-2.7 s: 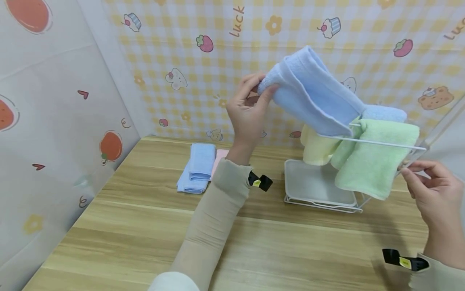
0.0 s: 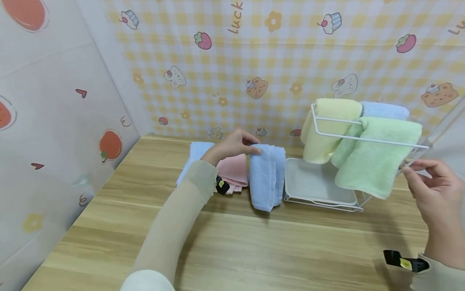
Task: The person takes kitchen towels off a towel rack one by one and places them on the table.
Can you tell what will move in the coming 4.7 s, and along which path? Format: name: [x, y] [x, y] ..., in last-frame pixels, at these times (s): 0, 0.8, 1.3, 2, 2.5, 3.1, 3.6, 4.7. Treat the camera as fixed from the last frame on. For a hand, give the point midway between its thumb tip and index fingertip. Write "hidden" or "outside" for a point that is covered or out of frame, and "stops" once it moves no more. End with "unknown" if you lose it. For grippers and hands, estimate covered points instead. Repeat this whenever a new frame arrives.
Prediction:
light blue towel: [267, 176] [262, 174] [262, 174] [262, 175] [271, 195] stops
left hand: [259, 150] [256, 149] [255, 150] [252, 150] [249, 150] [261, 136] [289, 125] [373, 114]

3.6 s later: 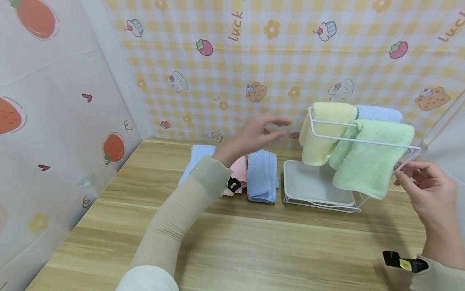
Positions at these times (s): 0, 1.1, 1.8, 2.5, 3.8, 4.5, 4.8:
light green towel: [372, 158] [372, 158] [372, 158] [363, 157] [357, 154] [366, 148] [365, 146]
left hand: [287, 128] [366, 116] [370, 128] [360, 130] [357, 121] [359, 113] [357, 111]

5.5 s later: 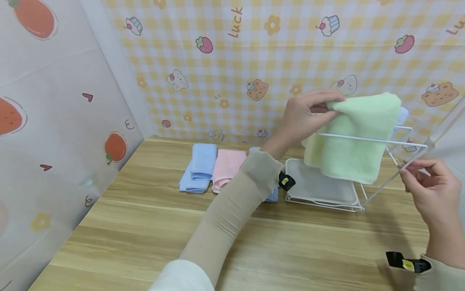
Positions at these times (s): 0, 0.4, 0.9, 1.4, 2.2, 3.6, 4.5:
light green towel: [359, 137] [352, 134] [343, 130] [340, 121] [333, 104] [288, 106] [245, 143]
left hand: [342, 105] [333, 101] [321, 101] [316, 93] [295, 87] [245, 100] [218, 117]

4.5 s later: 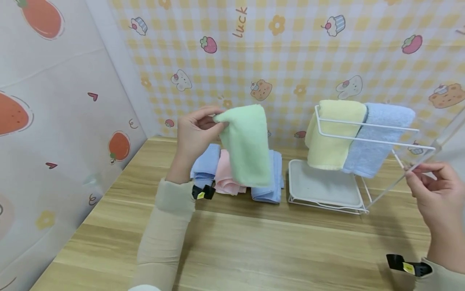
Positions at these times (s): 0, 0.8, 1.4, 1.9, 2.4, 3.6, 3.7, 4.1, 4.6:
light green towel: [248, 144] [203, 177] [208, 203] [203, 228] [194, 215] [191, 206] [194, 211] stops
left hand: [222, 117] [188, 145] [184, 178] [181, 199] [182, 185] [186, 176] [185, 175] [186, 167] [200, 154]

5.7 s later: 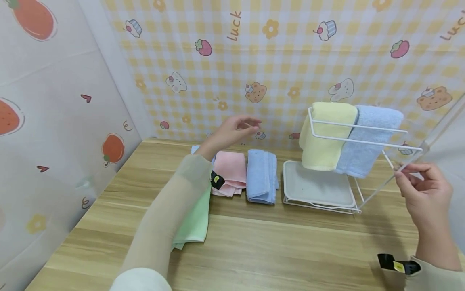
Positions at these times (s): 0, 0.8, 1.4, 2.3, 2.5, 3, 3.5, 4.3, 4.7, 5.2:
pale yellow towel: [328, 136] [328, 136] [328, 136] [326, 135] [324, 132] [324, 130] [326, 124] [327, 110] [323, 100] [309, 88]
left hand: [258, 125] [298, 106] [312, 102] [321, 101] [323, 100] [321, 97] [318, 90] [309, 78] [295, 73] [272, 67]

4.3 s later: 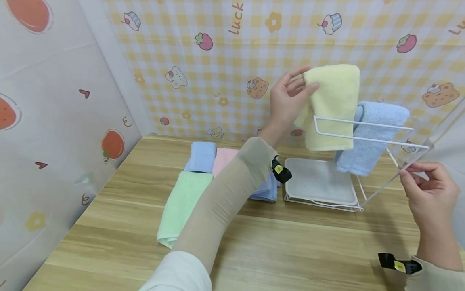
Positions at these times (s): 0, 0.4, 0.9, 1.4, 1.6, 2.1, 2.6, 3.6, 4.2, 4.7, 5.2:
pale yellow towel: [331, 107] [327, 96] [313, 84] [291, 78] [282, 81] [259, 107] [248, 136] [229, 175] [232, 202] [233, 213] [228, 207]
left hand: [314, 73] [299, 68] [275, 62] [246, 63] [239, 65] [229, 78] [225, 102] [209, 142] [215, 165] [222, 174] [215, 173]

